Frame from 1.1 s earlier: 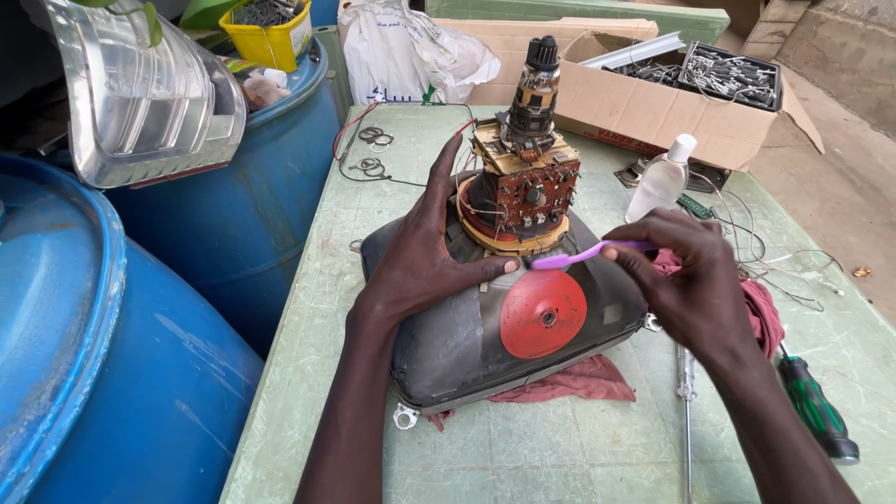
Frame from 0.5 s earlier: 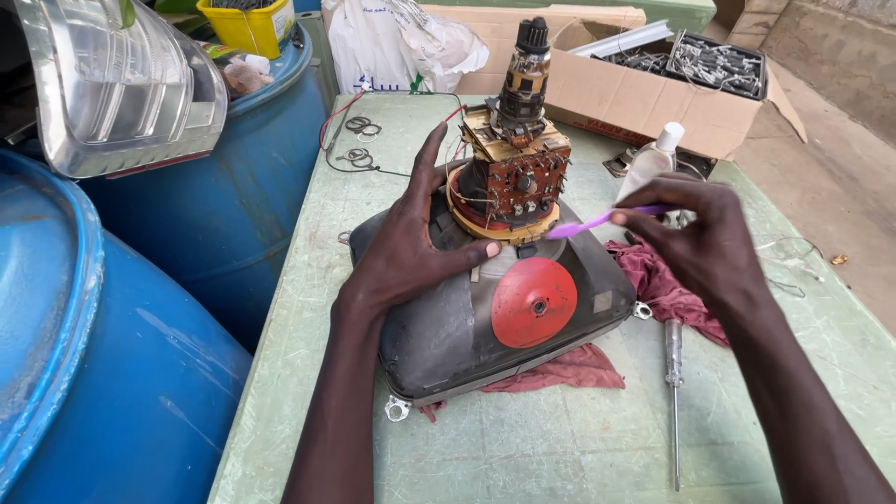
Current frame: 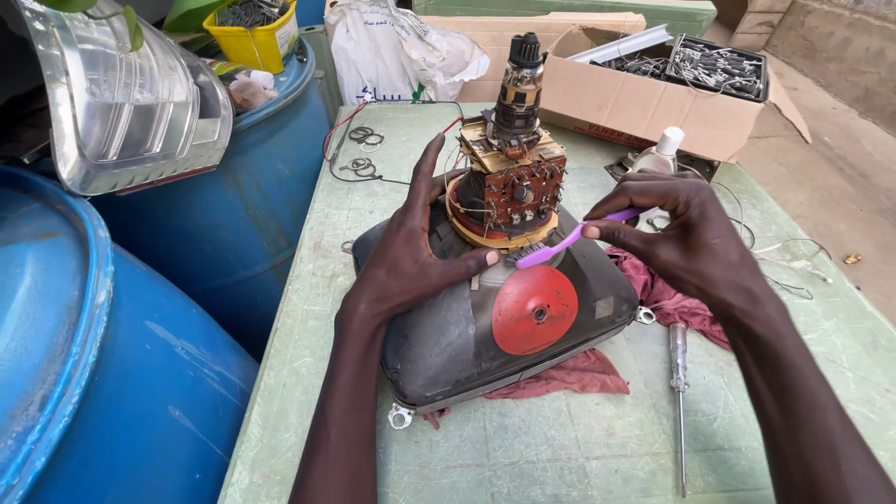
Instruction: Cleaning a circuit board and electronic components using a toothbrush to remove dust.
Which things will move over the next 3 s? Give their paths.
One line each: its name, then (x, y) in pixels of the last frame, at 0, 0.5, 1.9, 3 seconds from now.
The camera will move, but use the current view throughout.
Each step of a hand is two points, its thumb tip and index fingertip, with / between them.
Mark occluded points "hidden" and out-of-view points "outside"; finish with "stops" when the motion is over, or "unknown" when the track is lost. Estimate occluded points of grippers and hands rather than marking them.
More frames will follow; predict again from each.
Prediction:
purple toothbrush: (575, 235) (570, 242) (598, 221) (604, 241)
left hand: (498, 257)/(441, 135) (495, 262)/(437, 135) (496, 259)/(444, 136) (503, 249)/(482, 151)
right hand: (582, 235)/(580, 224) (575, 240)/(576, 234) (603, 221)/(605, 223) (609, 242)/(608, 245)

